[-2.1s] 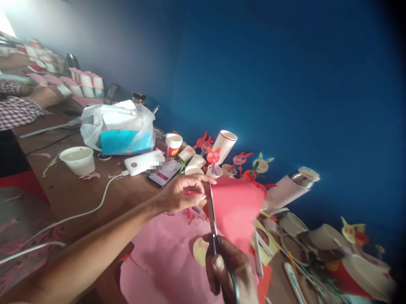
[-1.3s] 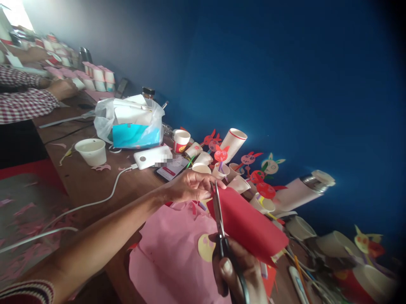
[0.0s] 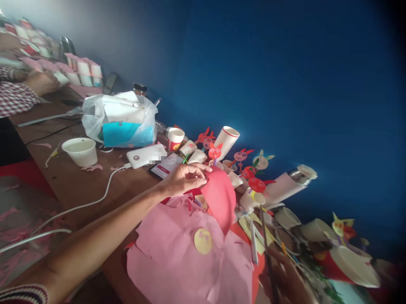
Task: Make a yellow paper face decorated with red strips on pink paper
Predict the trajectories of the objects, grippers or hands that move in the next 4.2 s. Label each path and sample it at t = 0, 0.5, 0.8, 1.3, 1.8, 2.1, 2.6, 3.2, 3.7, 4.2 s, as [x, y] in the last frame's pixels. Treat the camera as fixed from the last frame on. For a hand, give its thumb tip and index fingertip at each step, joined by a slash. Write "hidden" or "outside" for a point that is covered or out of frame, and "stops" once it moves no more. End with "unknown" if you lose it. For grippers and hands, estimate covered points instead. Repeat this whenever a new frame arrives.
black-handled scissors: [245, 259] [264, 277] [261, 274] [258, 267] stops
small red paper sheet: [220, 196] [216, 195] [216, 198] [206, 191] [206, 185] [208, 185] stops
left hand: [207, 182]/[204, 185] [209, 179]/[205, 184] [210, 179]/[208, 181] [204, 178]/[202, 182] [202, 179]/[201, 183] [206, 175]/[203, 182] [207, 169]/[204, 176] [202, 171]/[198, 177] [203, 174]/[199, 181] [209, 180]/[204, 185]

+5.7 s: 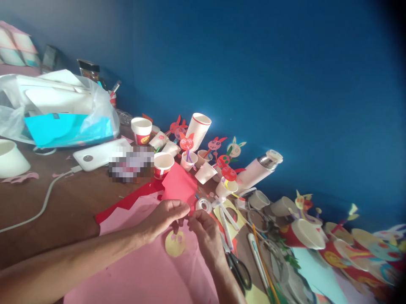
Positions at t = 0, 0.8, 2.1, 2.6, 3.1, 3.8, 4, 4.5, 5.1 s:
white glue stick: hidden [214, 203] [194, 207] [184, 207] [184, 206] [185, 208] [184, 206] [189, 208] [226, 230]
thin red paper strip: [188, 216] hidden hidden hidden hidden hidden hidden hidden [191, 208]
left hand: [191, 208]/[188, 216] [188, 212]/[185, 217] [177, 206]/[184, 209] [188, 205]/[186, 209] [187, 202]/[187, 207] [188, 206]/[188, 210] [187, 205]/[188, 209] [189, 207]/[191, 208] [187, 224]/[198, 206]
right hand: [191, 219]/[191, 225] [206, 210]/[205, 211] [190, 212]/[191, 208] [183, 220]/[187, 216] [190, 217]/[186, 226] [200, 216]/[184, 241] [191, 217]/[188, 226] [194, 215]/[198, 211] [221, 215]/[221, 216]

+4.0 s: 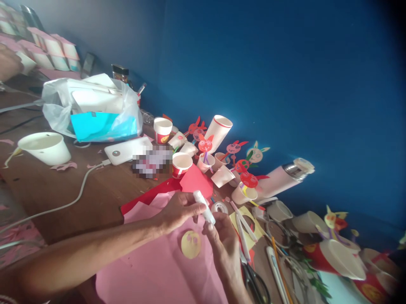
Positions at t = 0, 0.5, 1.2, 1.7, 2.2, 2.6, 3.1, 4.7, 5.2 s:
white glue stick: [204, 208] [209, 210] [249, 239] [230, 240] [215, 259] [217, 261] [232, 268] [226, 269] [216, 271]
thin red paper strip: hidden hidden [210, 210] [211, 238] [208, 247] [206, 255] [203, 264] hidden hidden
left hand: [209, 207]/[207, 211] [210, 210]/[211, 211] [207, 226]/[217, 210] [206, 238]/[217, 216] [196, 271]/[194, 273] [196, 280]/[194, 275] [194, 288]/[194, 277] unknown
right hand: [212, 220]/[206, 229] [215, 219]/[217, 215] [244, 222]/[243, 223] [214, 235]/[217, 246] [210, 260]/[209, 271] [210, 258]/[211, 258] [231, 260]/[225, 259] [222, 264]/[221, 267] [207, 264]/[207, 271]

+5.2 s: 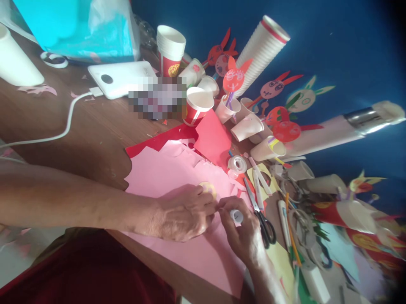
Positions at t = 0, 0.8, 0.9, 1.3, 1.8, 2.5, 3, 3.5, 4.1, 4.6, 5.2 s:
white glue stick: [235, 216] [239, 214] [243, 214] [238, 215] [241, 215] [238, 215] [265, 217] [274, 220] [270, 234] [237, 226] [251, 220]
thin red paper strip: hidden hidden [219, 210] hidden hidden hidden hidden hidden [216, 217] stops
left hand: [201, 219]/[202, 218] [204, 219]/[202, 217] [204, 219]/[201, 218] [205, 223]/[203, 219] [202, 220]/[200, 219] [203, 223]/[201, 220] [208, 228]/[203, 220] [204, 212]/[206, 217] [203, 221]/[202, 222] stops
right hand: [225, 209]/[225, 215] [228, 208]/[229, 213] [235, 208]/[236, 213] [225, 209]/[226, 214] [229, 208]/[230, 213] [226, 209]/[226, 213] [268, 211]/[266, 216] [261, 208]/[257, 208] [292, 232]/[264, 219] [234, 220]/[233, 221] [254, 215]/[250, 217]

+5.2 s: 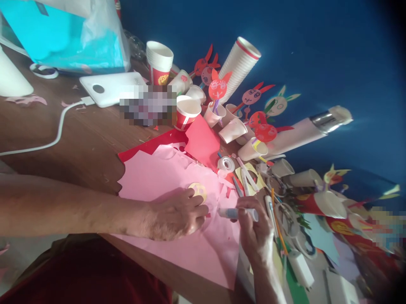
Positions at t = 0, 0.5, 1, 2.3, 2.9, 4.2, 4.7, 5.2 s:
white glue stick: [238, 214] [225, 210] [231, 209] [229, 217] [227, 213] [226, 210] [221, 207] [229, 211]
right hand: [241, 209]/[238, 211] [222, 204]/[223, 208] [230, 202]/[230, 204] [226, 211]/[226, 214] [224, 197]/[227, 210] [214, 202]/[219, 210] [211, 202]/[217, 211] [225, 202]/[226, 207]

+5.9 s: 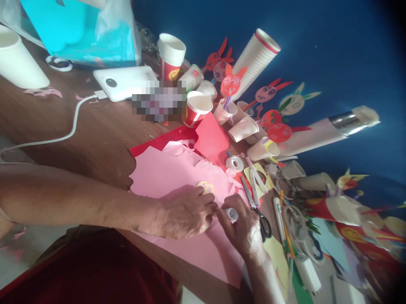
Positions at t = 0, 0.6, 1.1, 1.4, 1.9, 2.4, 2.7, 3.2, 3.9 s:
white glue stick: [230, 215] [250, 219] [275, 216] [273, 216] [271, 217] [306, 201] [251, 180] [258, 197] [255, 218]
left hand: [205, 218]/[207, 218] [204, 217]/[205, 217] [207, 222]/[209, 223] [206, 219]/[207, 219] [207, 218]/[200, 221] [217, 181]/[218, 186] [214, 177]/[215, 181] [214, 177]/[215, 182] unknown
right hand: [220, 207]/[224, 213] [248, 210]/[246, 213] [301, 210]/[275, 213] [294, 207]/[274, 213] [291, 207]/[271, 214] [284, 190]/[281, 189] [247, 177]/[245, 180] [249, 191]/[249, 191] [247, 198]/[243, 206]

